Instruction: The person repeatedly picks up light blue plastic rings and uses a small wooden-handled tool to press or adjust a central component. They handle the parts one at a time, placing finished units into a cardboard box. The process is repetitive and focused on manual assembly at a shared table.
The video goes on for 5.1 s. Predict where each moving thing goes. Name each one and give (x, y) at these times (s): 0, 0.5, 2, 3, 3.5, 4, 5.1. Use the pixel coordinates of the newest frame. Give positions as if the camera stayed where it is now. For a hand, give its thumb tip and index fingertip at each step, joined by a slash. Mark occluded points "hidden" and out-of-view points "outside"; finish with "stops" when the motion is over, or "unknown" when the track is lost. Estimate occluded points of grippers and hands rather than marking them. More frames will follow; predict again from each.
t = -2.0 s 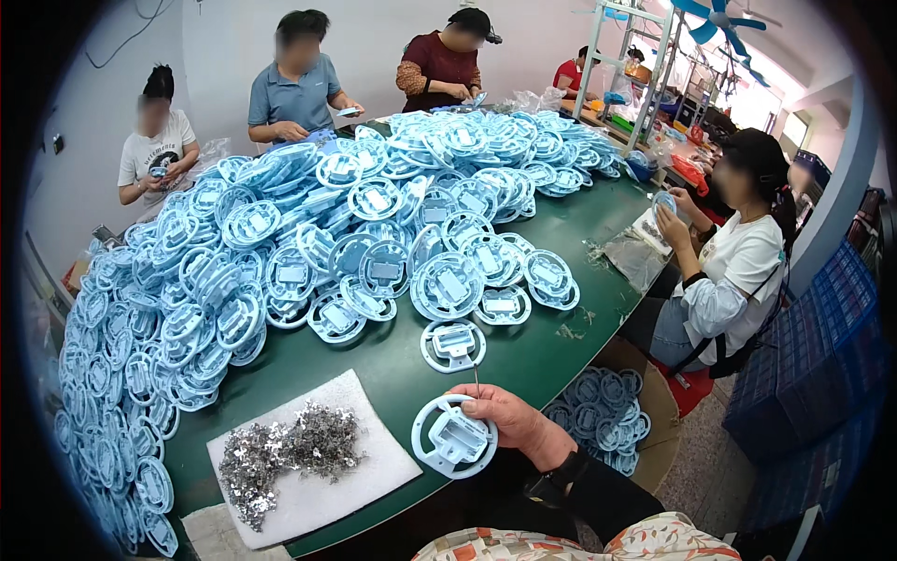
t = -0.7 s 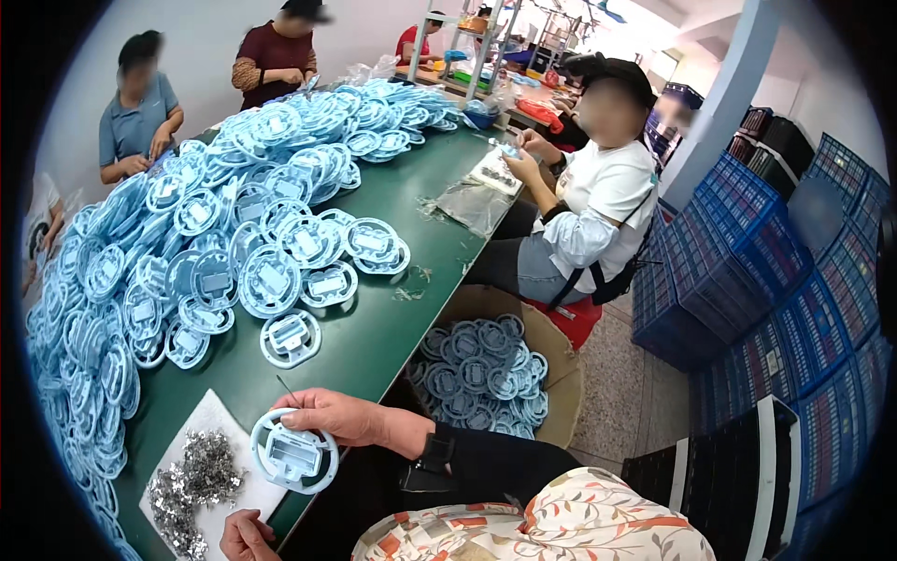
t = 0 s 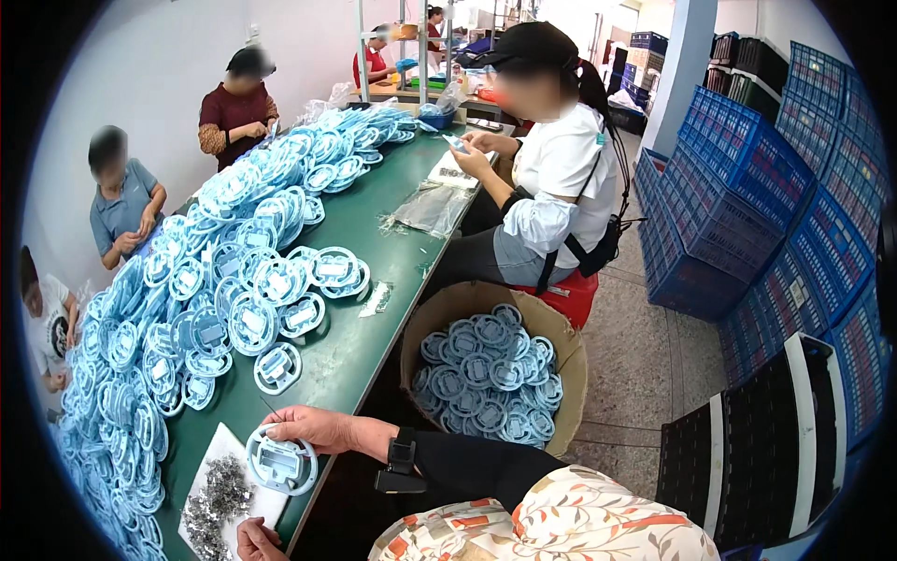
light blue plastic ring: (282, 460) (272, 459) (506, 267) (259, 511) (256, 509) (250, 519) (257, 514)
thin metal pick tool: (269, 408) hidden hidden hidden hidden hidden (254, 472)
left hand: (247, 525)/(264, 522) (245, 522)/(257, 520) (250, 520)/(266, 526) (235, 521)/(241, 505) (236, 524)/(239, 508) (238, 533)/(236, 521) (245, 535)/(235, 522)
right hand: (266, 433)/(261, 438) (257, 435)/(253, 438) (525, 254)/(513, 241) (249, 484)/(244, 478) (258, 482)/(262, 484) (260, 497)/(262, 497) (263, 490)/(268, 491)

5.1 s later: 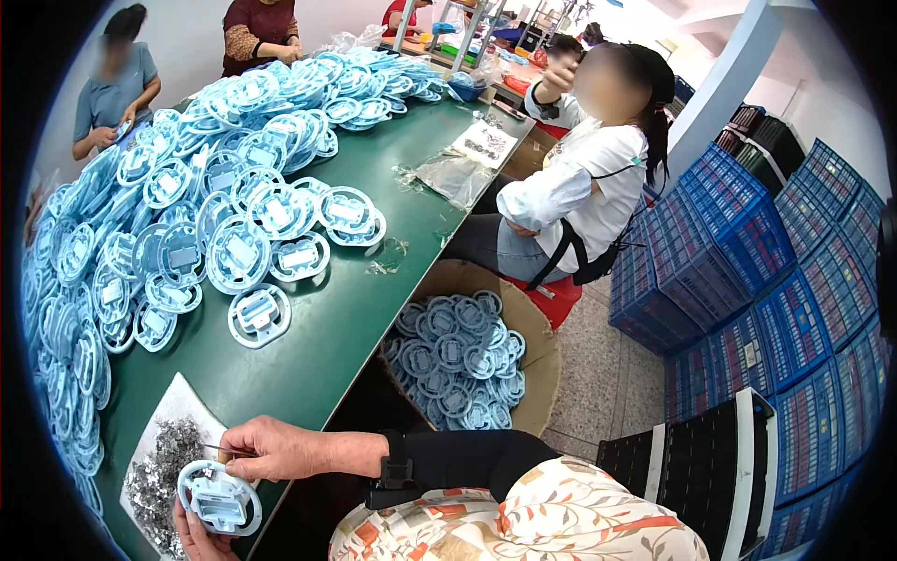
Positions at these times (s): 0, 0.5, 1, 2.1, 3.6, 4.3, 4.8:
light blue plastic ring: (219, 498) (232, 499) (201, 478) hidden hidden hidden hidden
light blue plastic ring: hidden hidden hidden hidden (68, 345) (128, 431) (295, 535)
thin metal pick tool: (220, 449) (242, 437) (223, 440) hidden hidden hidden hidden
left hand: (201, 520)/(187, 501) (202, 511)/(200, 484) (193, 518)/(178, 487) unknown
right hand: (232, 473)/(235, 473) (237, 464)/(242, 465) (223, 478)/(221, 467) (232, 450)/(234, 451) (244, 425)/(248, 423) (227, 423)/(223, 417) (283, 499)/(281, 494)

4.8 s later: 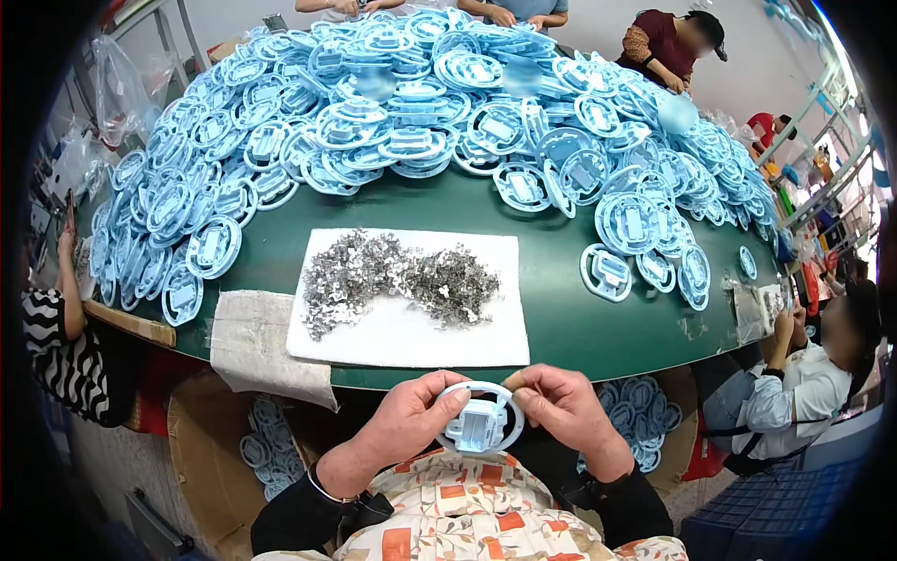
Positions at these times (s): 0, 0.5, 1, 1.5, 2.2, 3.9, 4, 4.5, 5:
light blue plastic ring: (478, 418) (437, 422) (450, 413) (412, 430) (405, 408) (429, 345) (428, 328) (465, 356) (469, 364)
thin metal pick tool: hidden (498, 320) (519, 327) (376, 318) (419, 361) (527, 306) (533, 321) (535, 359) hidden
small metal contact clip: hidden hidden hidden hidden (410, 361) (492, 322) (496, 336) (505, 370) hidden
left hand: (465, 395)/(476, 393) (435, 380)/(450, 387) (459, 373)/(469, 382) (418, 395)/(427, 399) (402, 349)/(418, 363) (416, 317)/(426, 292) (408, 303)/(413, 281) (469, 347)/(459, 298) (460, 348)/(470, 341)
right hand: (517, 391)/(511, 386) (502, 329)/(505, 320) (520, 331)/(520, 321) (388, 322)/(390, 309) (421, 360)/(414, 345) (499, 323)/(494, 320) (506, 345)/(500, 344) (515, 376)/(514, 375) (516, 352)/(518, 344)

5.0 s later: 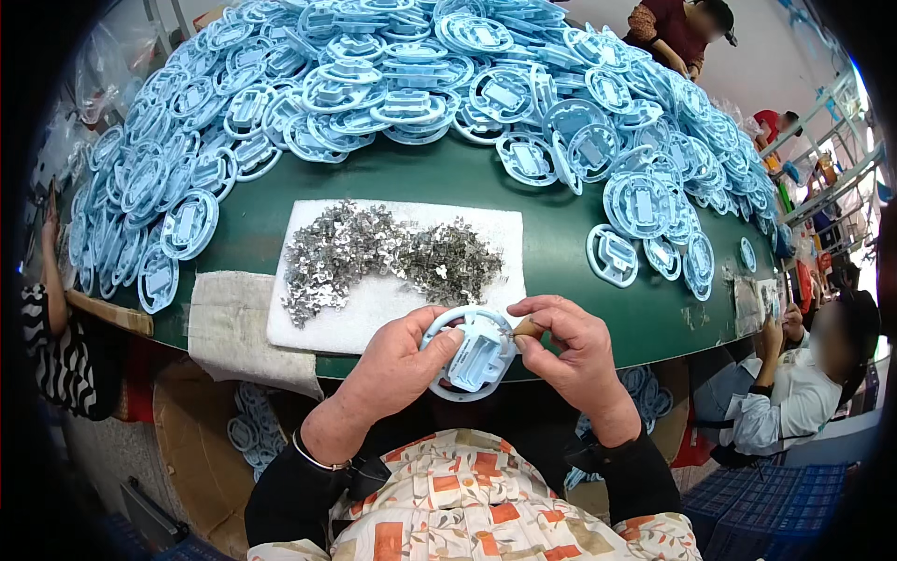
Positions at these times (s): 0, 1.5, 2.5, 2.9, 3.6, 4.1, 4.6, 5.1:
light blue plastic ring: (468, 353) (464, 353) (466, 358) (470, 355) (485, 368) (443, 346) (492, 392) (396, 416)
thin metal pick tool: hidden (533, 331) (537, 326) (539, 324) (548, 321) (460, 389) (409, 335) (362, 280)
left hand: (459, 335)/(469, 326) (458, 323)/(459, 314) (459, 329)/(459, 322) (457, 323)/(468, 315) (471, 342)/(493, 315) (465, 362)/(473, 307) (484, 388)/(489, 353) (382, 374)/(403, 374)
right hand: (521, 342)/(524, 333) (540, 347)/(535, 333) (531, 371)/(507, 342) (526, 349)/(522, 325) (535, 343)/(511, 334) (470, 384)/(457, 346) (524, 394)/(517, 388) (379, 287)/(375, 280)

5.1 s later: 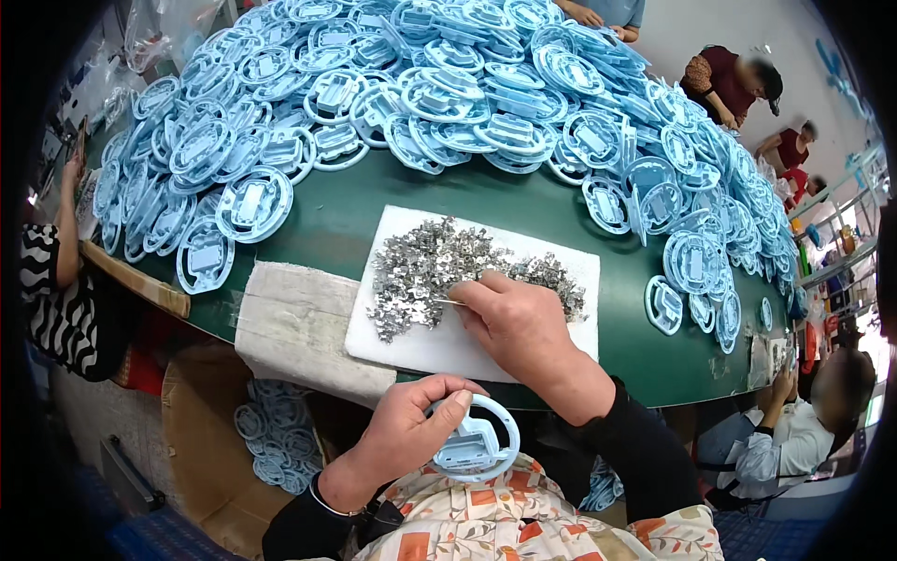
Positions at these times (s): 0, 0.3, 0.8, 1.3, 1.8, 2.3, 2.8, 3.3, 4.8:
light blue plastic ring: (472, 438) (468, 433) (472, 434) (478, 436) (476, 437) (487, 441) (503, 428) (507, 388) (503, 370)
thin metal pick tool: (453, 302) (448, 314) (442, 322) (451, 321) (476, 313) (496, 369) (536, 344) (598, 346) (526, 351)
small metal contact clip: hidden hidden hidden hidden (467, 330) (501, 341) (536, 352) (571, 363) hidden
left hand: (467, 397)/(480, 397) (464, 396)/(477, 397) (470, 396)/(480, 398) (476, 396)/(486, 399) (468, 384)/(483, 392) (476, 363)/(492, 383) (513, 374)/(507, 384) (506, 384)/(510, 344) (498, 368)/(487, 329)
right hand: (469, 311)/(467, 303) (456, 321)/(458, 311) (455, 329)/(458, 318) (460, 331)/(463, 319) (479, 330)/(480, 324) (509, 372)/(509, 360) (537, 377)/(539, 372) (576, 366)/(573, 366) (537, 365)/(534, 342)

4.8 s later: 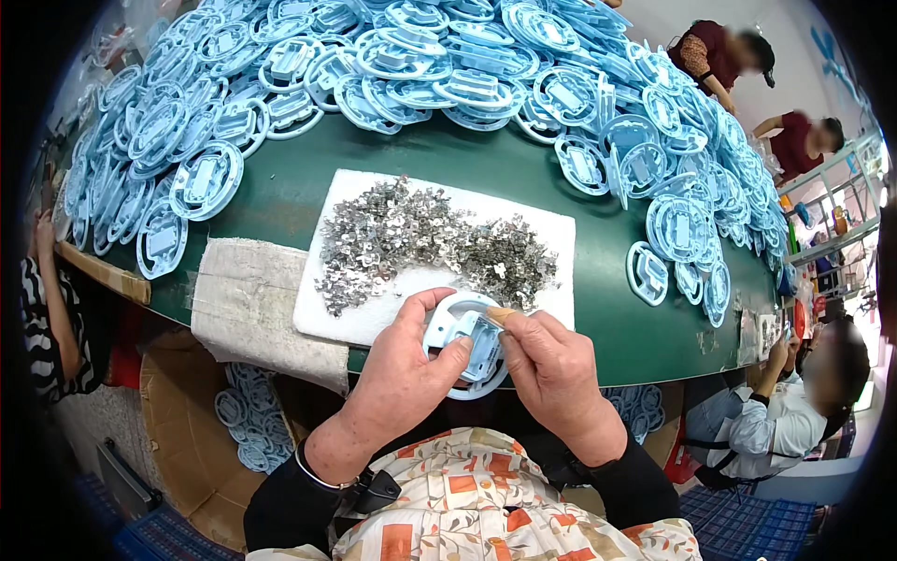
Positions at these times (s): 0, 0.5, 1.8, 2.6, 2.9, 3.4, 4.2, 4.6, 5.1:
light blue plastic ring: (468, 345) (470, 344) (509, 378) (459, 382) (475, 423) (444, 407) (453, 410) (446, 400) (429, 394)
thin metal pick tool: (493, 324) (492, 326) (551, 347) hidden hidden (489, 280) (442, 275) (468, 307) (488, 307)
left hand: (463, 343)/(451, 299) (463, 340)/(449, 298) (488, 363)/(499, 302) (474, 375)/(511, 354) (451, 407)/(480, 364) (417, 402)/(440, 353) (450, 365)/(461, 359) (439, 332)/(449, 336) (426, 313)/(438, 308)
right hand: (506, 339)/(501, 313) (526, 355)/(499, 321) (542, 355)/(520, 346) (496, 360)/(504, 334) (509, 331)/(501, 327) (493, 293)/(489, 277) (466, 283)/(471, 276) (479, 327)/(479, 309) (494, 333)/(503, 329)

